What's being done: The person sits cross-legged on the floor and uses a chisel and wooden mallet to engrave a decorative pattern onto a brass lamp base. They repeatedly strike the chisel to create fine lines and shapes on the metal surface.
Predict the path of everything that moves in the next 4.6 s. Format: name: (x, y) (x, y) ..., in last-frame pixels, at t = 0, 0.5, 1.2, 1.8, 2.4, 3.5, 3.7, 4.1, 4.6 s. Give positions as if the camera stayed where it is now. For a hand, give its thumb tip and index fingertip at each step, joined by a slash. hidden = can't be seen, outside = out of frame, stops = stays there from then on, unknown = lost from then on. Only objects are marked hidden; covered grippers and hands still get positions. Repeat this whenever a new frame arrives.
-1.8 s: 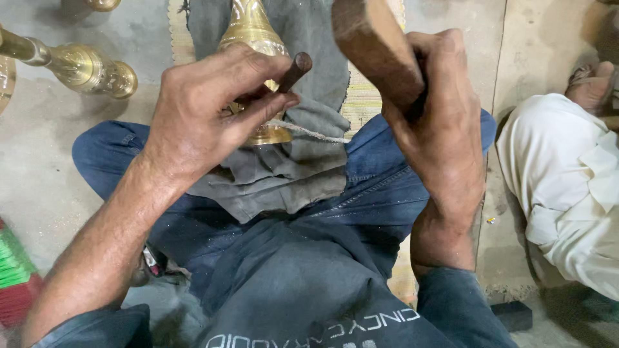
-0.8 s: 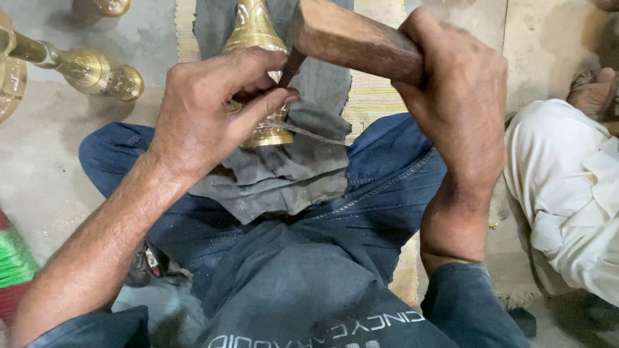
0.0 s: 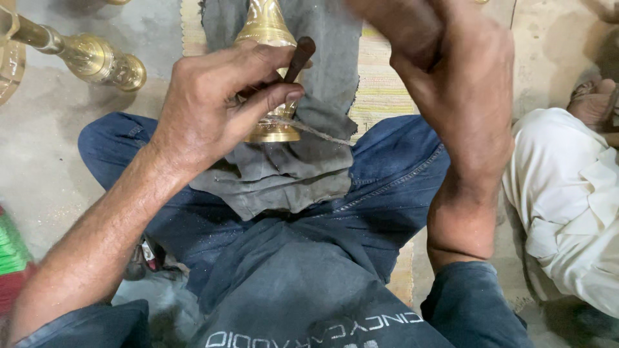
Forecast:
wooden mallet block: (401, 21) (360, 29) (347, 32) (344, 23) (344, 15) outside outside outside outside
dark metal chisel: (296, 65) (289, 69) (284, 77) (285, 68) (283, 66) (260, 57) (262, 60) (254, 51) (244, 54)
left hand: (295, 96)/(287, 59) (289, 97)/(283, 63) (290, 97)/(284, 59) (289, 90)/(284, 58) (287, 90)/(272, 72) (270, 80)/(262, 58) (275, 74)/(263, 46) (268, 72)/(262, 47) (260, 76)/(251, 51)
right hand: (401, 43)/(423, 15) (410, 54)/(416, 20) (402, 46)/(410, 14) (404, 48)/(406, 7) (418, 27)/outside outside outside outside outside

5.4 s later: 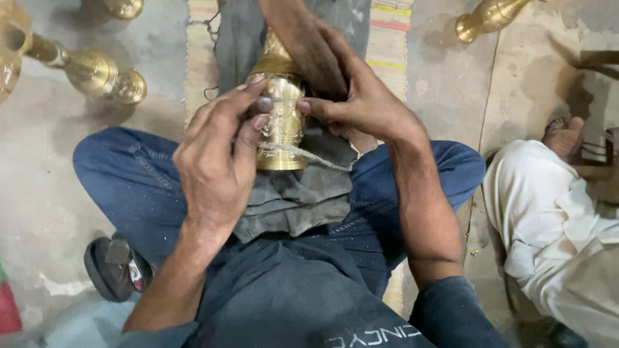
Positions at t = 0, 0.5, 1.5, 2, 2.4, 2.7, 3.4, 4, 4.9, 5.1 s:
wooden mallet block: (311, 50) (385, 76) (393, 94) (395, 84) (386, 89) (435, 63) (366, 80) (352, 64) (328, 65) (319, 63)
dark metal chisel: (263, 106) (344, 107) (338, 107) (334, 106) (323, 112) (326, 108) (306, 111) (288, 103) (262, 105) (258, 106)
left hand: (260, 116)/(254, 91) (341, 134)/(343, 94) (340, 132)/(335, 99) (331, 132)/(326, 101) (323, 134)/(310, 109) (320, 135)/(317, 101) (306, 135)/(305, 104) (292, 130)/(288, 102) (273, 124)/(265, 102) (270, 125)/(261, 103)
right hand: (296, 111)/(317, 23) (374, 117)/(398, 79) (411, 119)/(428, 102) (408, 102)/(438, 82) (405, 107)/(433, 86) (411, 99)/(436, 79) (409, 93)/(429, 72) (400, 78)/(408, 48) (383, 67)/(389, 51) (387, 75)/(385, 50)

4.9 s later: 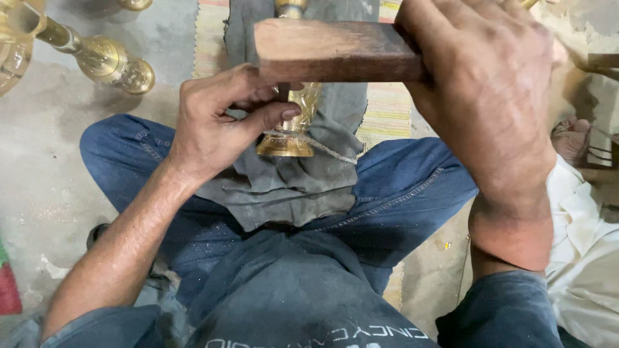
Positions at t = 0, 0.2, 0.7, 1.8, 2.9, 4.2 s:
wooden mallet block: (353, 52) (344, 50) (342, 31) (301, 48) (264, 38) (386, 78)
dark metal chisel: (283, 92) (279, 92) (267, 92) (241, 98) (232, 95) (332, 96)
engraved brass lamp base: (293, 85) (293, 85) (293, 85) (293, 85) (274, 83) (295, 75)
left hand: (293, 111)/(286, 88) (290, 112)/(283, 89) (278, 115)/(278, 91) (254, 118)/(250, 97) (237, 106)/(233, 99) (327, 125)/(327, 92)
right hand: (409, 56)/(418, 39) (412, 64)/(413, 38) (414, 64)/(406, 26) (358, 72)/(363, 33) (272, 107)/(293, 4) (412, 101)/(435, 78)

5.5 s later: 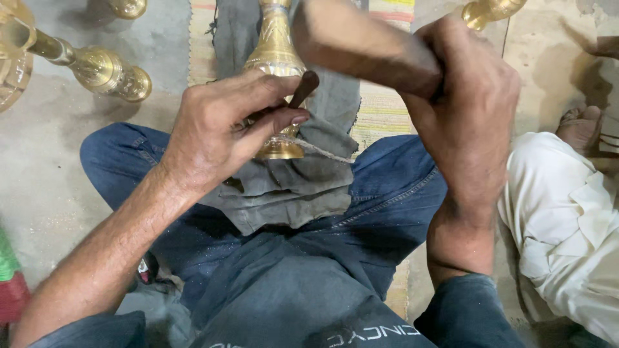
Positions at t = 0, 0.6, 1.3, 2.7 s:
wooden mallet block: (377, 50) (347, 61) (346, 22) (305, 8)
dark metal chisel: (302, 91) (283, 99) (268, 85) (241, 60)
left hand: (301, 122)/(299, 85) (289, 118)/(289, 81) (276, 111)/(263, 84) (250, 84)/(233, 88)
right hand: (398, 71)/(426, 34) (389, 68)/(407, 48) (386, 54)/(389, 16) (351, 22)/outside

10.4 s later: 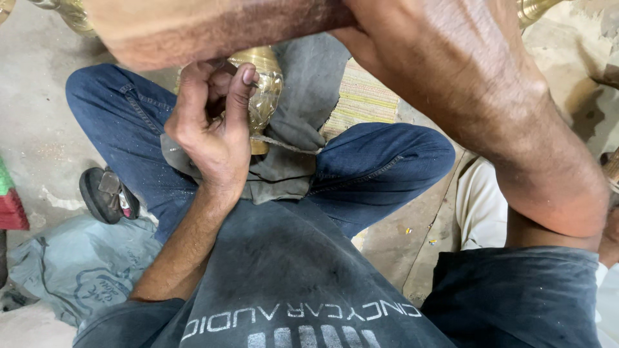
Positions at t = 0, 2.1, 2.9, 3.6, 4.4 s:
wooden mallet block: (242, 24) (271, 34) (261, 15) (253, 19) hidden
left hand: (245, 70)/(226, 67) (254, 74)/(234, 72) stops
right hand: (345, 32)/(365, 1) (383, 17)/outside (368, 25)/outside (358, 28)/(368, 5) unknown

